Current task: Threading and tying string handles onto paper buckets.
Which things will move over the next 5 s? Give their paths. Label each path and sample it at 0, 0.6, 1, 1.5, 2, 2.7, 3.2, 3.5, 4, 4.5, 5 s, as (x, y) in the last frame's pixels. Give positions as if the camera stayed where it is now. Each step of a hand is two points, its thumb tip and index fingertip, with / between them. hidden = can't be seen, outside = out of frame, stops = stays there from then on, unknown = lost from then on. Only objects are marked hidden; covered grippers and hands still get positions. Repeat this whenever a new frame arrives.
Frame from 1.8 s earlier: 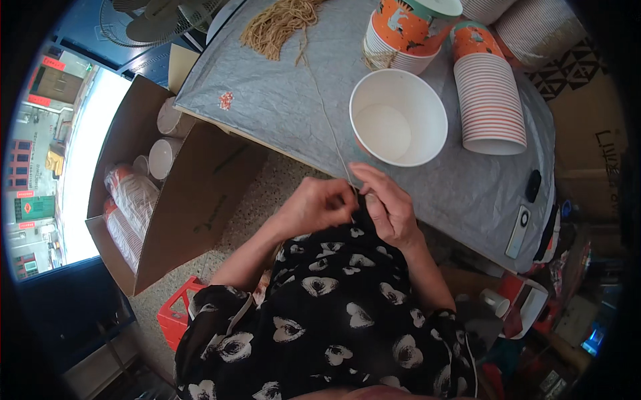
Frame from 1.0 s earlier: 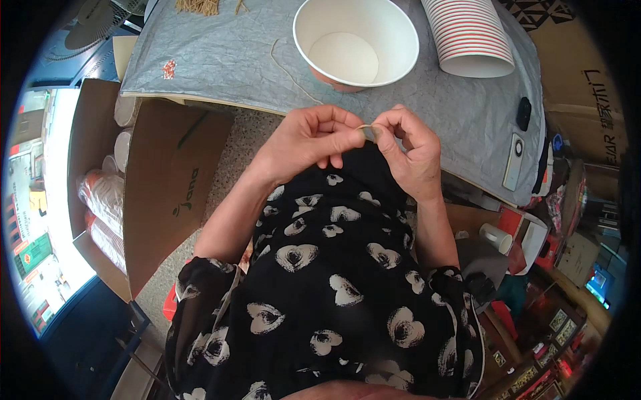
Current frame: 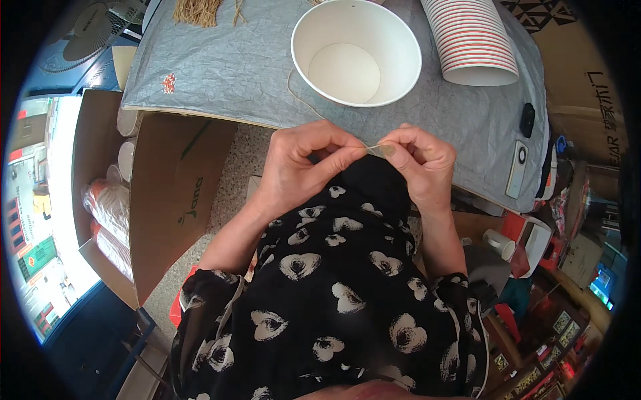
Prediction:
paper bucket with white interior: (356, 53) (356, 81) (364, 95) (367, 95) (370, 84) (345, 66) (345, 55) (344, 51) stops
piece of tan twine: (319, 114) (373, 120) (367, 141) (367, 146) (363, 134) (362, 122) (382, 126) (384, 138) (391, 110) (395, 90) (393, 94)
left hand: (354, 152)/(354, 145) (329, 145)/(338, 135) (329, 157)/(339, 147) (328, 161)/(339, 148) (332, 148)/(352, 138) (339, 125)/(361, 116) (354, 112)/(368, 100) (358, 117)/(375, 105) (384, 84)/(378, 87) (389, 88)/(389, 96) (375, 97)/(375, 102)
right hand: (387, 145)/(385, 143) (388, 113)/(390, 112) (377, 131)/(382, 131) (380, 138)/(385, 137) (373, 130)/(377, 132) (358, 129)/(359, 121) (391, 143)/(396, 137) (396, 149)/(401, 144) (407, 121)/(414, 116) (408, 86)/(401, 94) (409, 84)/(405, 88)

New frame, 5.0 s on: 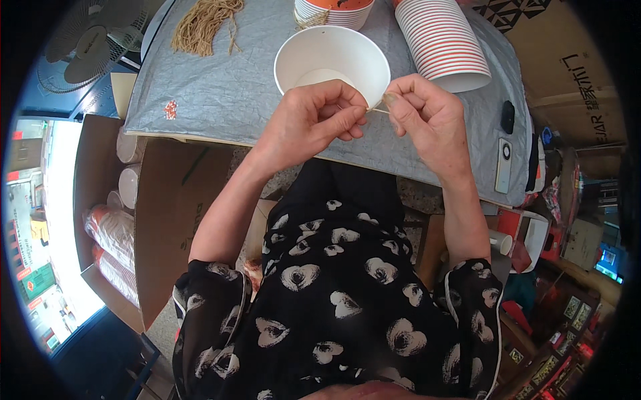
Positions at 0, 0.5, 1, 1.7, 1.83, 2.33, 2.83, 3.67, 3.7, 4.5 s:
piece of tan twine: (378, 108) (368, 113) (365, 110) (358, 112) (359, 112) (363, 114) stops
left hand: (362, 112)/(363, 116) (357, 123)/(357, 115) (352, 116)/(348, 109) (351, 116)/(352, 113) (351, 115)/(352, 114) (359, 122)/(358, 117) stops
right hand: (390, 97)/(387, 101) (374, 102)/(366, 110) (381, 100)/(371, 99) (364, 122)/(366, 116) (365, 123)/(366, 117) (372, 115)/(365, 114) (370, 115)/(367, 115) (373, 114)/(370, 110) (372, 116)/(370, 110) (370, 120)/(371, 118)

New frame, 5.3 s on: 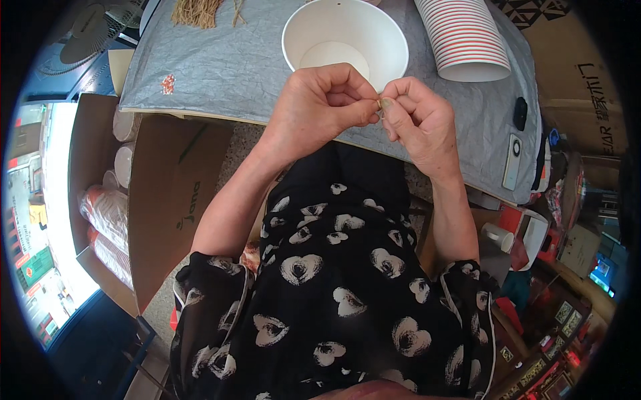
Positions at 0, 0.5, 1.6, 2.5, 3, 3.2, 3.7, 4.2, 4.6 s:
right hand: (383, 102)/(381, 102) (392, 96)/(382, 94) (388, 99)/(380, 100) (391, 96)/(379, 98) (393, 97)/(383, 100) (389, 99)/(380, 100) (394, 97)/(385, 100) (396, 98)/(386, 101) (390, 109)/(387, 106)

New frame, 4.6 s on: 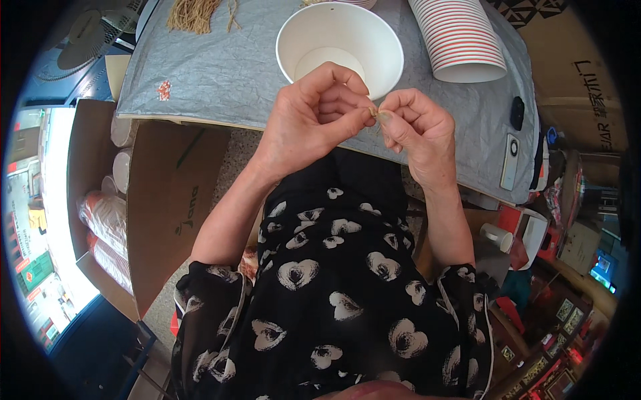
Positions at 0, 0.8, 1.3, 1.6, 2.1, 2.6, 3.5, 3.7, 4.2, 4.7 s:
paper bucket with white interior: (340, 52) (340, 52) (340, 52) (340, 52) (340, 52) (340, 52) (340, 52) (340, 52) (305, 46) (303, 53)
piece of tan twine: (376, 113) (375, 119) (376, 115) (378, 110) (375, 109) (384, 104) (392, 88) (406, 93) (443, 76) (449, 86)
left hand: (367, 112)/(362, 95) (362, 118)/(352, 88) (367, 115)/(357, 86) (361, 108)/(352, 84) (367, 108)/(360, 85) (367, 108)/(371, 80) (361, 107)/(362, 102) (357, 114)/(358, 104) (397, 120)/(395, 96) (343, 143)/(344, 143)
right hand: (384, 112)/(381, 110) (384, 123)/(380, 115) (384, 116)/(380, 108) (395, 113)/(386, 105) (385, 113)/(379, 104) (398, 100)/(394, 96) (425, 82)/(417, 83) (446, 92)/(435, 90) (468, 105)/(460, 88) (463, 110)/(462, 92)

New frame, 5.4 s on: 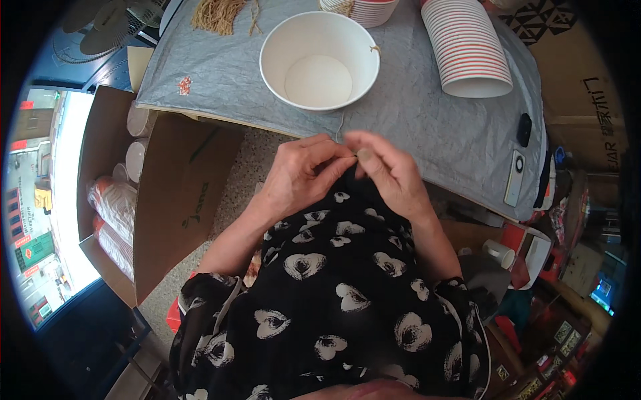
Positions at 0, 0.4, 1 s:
paper bucket with white interior: (319, 62) (319, 62) (334, 52)
piece of tan twine: (344, 120) (362, 127) (328, 53)
left hand: (346, 161)/(344, 158) (338, 153)/(337, 146) (301, 90)/(297, 77)
right hand: (366, 152)/(357, 139) (381, 140)/(374, 140) (342, 51)/(341, 52)

